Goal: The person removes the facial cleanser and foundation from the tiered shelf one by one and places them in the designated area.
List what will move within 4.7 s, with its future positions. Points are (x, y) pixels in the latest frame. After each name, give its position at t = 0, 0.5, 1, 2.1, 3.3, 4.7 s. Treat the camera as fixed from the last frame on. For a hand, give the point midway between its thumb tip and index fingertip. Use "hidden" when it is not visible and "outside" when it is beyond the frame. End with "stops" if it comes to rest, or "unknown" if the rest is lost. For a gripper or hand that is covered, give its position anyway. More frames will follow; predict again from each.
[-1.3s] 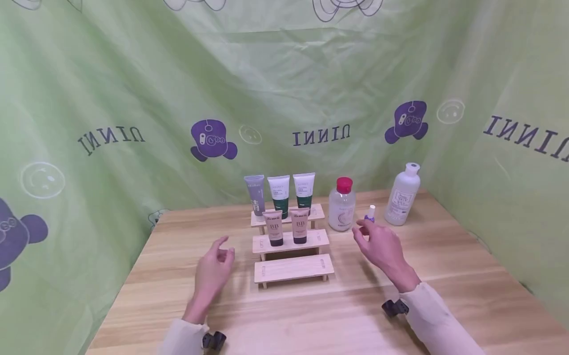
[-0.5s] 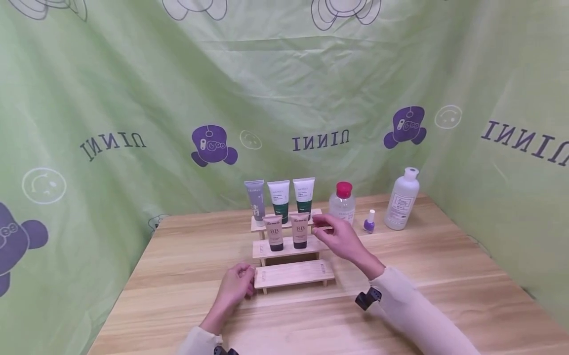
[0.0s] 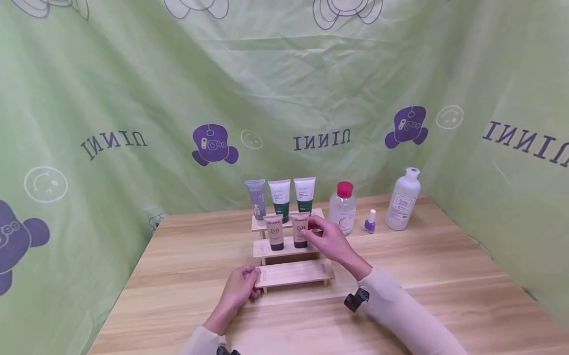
pink BB cream tube with black cap: (300, 231) (300, 231) (305, 228) (347, 250) (346, 265) (346, 261)
right hand: (302, 228) (300, 230) (307, 227) (349, 248) (347, 261) (331, 223)

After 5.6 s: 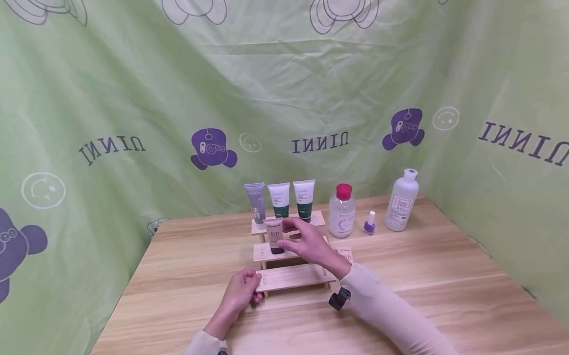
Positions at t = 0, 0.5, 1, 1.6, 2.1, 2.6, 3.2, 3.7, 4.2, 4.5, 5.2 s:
pink BB cream tube with black cap: (276, 237) (275, 236) (275, 236) (288, 239) (348, 226) (374, 237) (368, 256) (366, 261) (364, 260) (366, 260) (360, 260)
right hand: (278, 234) (272, 240) (272, 242) (286, 242) (344, 228) (372, 239) (368, 261) (364, 265) (365, 265) (367, 267) (378, 254)

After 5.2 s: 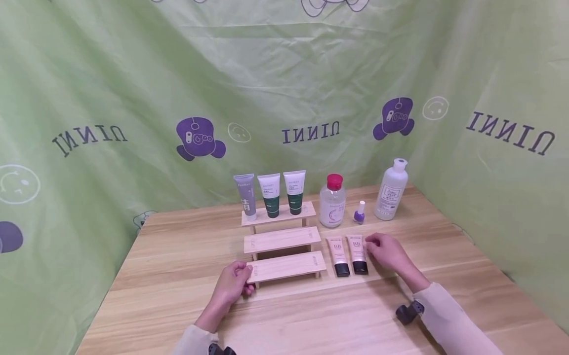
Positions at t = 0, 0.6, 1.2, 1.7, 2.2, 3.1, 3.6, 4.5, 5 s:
white and green facial cleanser tube: (294, 192) (294, 192) (294, 192) (294, 193) (295, 193) (305, 191) (342, 207) (373, 234) (376, 245)
right hand: (368, 244) (347, 217) (323, 198) (298, 194) (295, 196) (306, 196) (342, 211) (374, 238) (378, 251)

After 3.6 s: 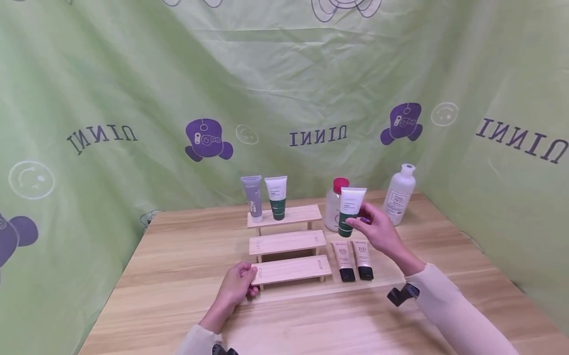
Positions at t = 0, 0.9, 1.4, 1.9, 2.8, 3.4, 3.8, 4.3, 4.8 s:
white and green facial cleanser tube: (349, 211) (380, 238) (383, 250) stops
right hand: (348, 215) (380, 243) (384, 256) (384, 260) (390, 256) (382, 229) (359, 213) (320, 205) (290, 199)

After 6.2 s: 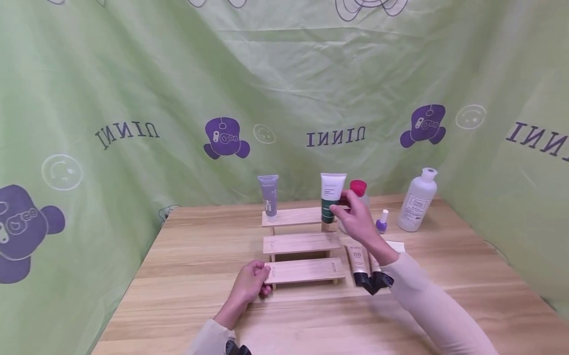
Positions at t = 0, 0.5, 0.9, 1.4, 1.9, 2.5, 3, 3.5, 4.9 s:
white and green facial cleanser tube: (331, 197) (395, 216) (416, 241) (419, 255) (418, 259) (419, 262) stops
right hand: (333, 201) (398, 219) (419, 242) (424, 257) (423, 262) (426, 265) (428, 264) (430, 259) (332, 201)

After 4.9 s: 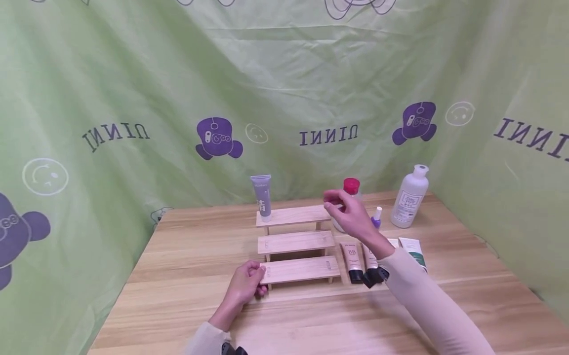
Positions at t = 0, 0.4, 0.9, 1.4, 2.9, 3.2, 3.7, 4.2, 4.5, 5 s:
lavender-gray cosmetic tube: (262, 195) (262, 195) (262, 195) (262, 197) (380, 203) (414, 213) (438, 247) (434, 255) stops
right hand: (326, 200) (290, 192) (270, 197) (263, 203) (380, 208) (417, 220) (443, 246) (440, 254) stops

